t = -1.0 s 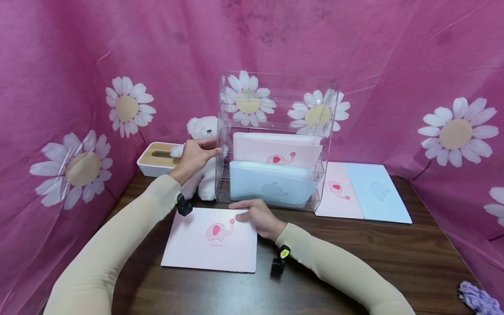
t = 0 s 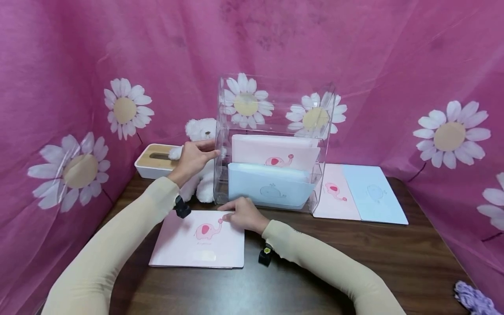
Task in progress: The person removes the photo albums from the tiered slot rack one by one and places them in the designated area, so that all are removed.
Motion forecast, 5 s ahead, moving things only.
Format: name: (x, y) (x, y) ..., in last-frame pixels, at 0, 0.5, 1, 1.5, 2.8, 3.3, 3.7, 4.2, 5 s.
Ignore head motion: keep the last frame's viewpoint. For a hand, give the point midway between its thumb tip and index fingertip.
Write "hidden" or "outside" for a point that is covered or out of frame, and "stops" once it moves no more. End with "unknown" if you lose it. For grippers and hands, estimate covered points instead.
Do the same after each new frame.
right hand: (224, 217) (225, 217) (225, 217) (224, 208) (264, 145) (291, 121) (306, 120) (306, 132) (295, 144)

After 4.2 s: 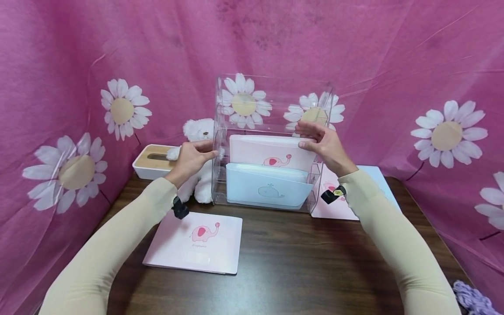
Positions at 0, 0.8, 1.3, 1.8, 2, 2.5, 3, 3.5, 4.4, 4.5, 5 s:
pink elephant photo albums: (272, 159) (268, 160) (265, 158) (265, 158) (265, 157) (264, 157) (265, 153) (274, 139) (293, 157) (294, 167) (300, 215)
right hand: (303, 132) (293, 144) (289, 143) (289, 143) (289, 142) (288, 141) (291, 136) (303, 121) (335, 136) (335, 145) (330, 188)

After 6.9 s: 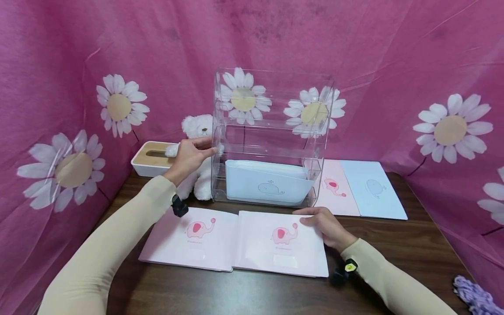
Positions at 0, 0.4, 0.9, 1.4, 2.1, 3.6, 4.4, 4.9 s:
right hand: (302, 219) (300, 219) (299, 221) (299, 220) (304, 209) (289, 171) stops

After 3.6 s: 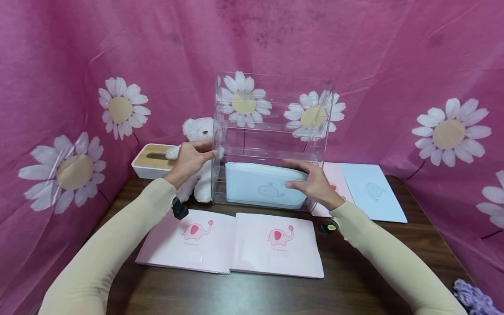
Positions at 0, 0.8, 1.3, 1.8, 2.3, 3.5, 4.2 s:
blue whale photo albums: (266, 186) (264, 184) (264, 184) (264, 183) (265, 180) (282, 168) (318, 169)
right hand: (289, 173) (286, 171) (287, 171) (286, 170) (288, 165) (311, 151) (355, 154)

